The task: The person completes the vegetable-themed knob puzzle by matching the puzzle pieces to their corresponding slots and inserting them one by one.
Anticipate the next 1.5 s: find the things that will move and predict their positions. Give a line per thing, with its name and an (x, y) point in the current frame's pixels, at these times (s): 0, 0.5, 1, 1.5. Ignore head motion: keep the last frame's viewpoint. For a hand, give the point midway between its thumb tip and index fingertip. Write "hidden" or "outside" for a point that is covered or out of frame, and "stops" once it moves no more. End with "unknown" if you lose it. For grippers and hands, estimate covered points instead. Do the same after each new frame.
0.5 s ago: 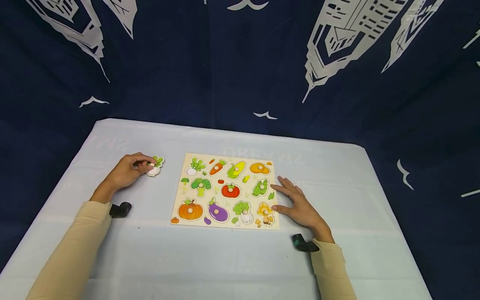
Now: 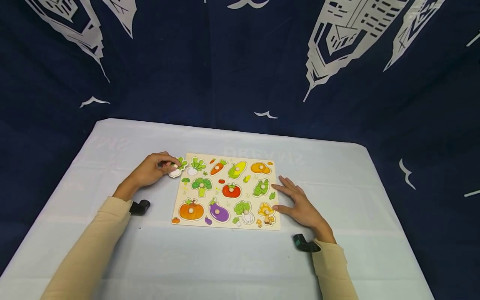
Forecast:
white radish puzzle piece with green leaves: (178, 167) (193, 166) (195, 166) hidden
left hand: (183, 167) (198, 165) (201, 165) unknown

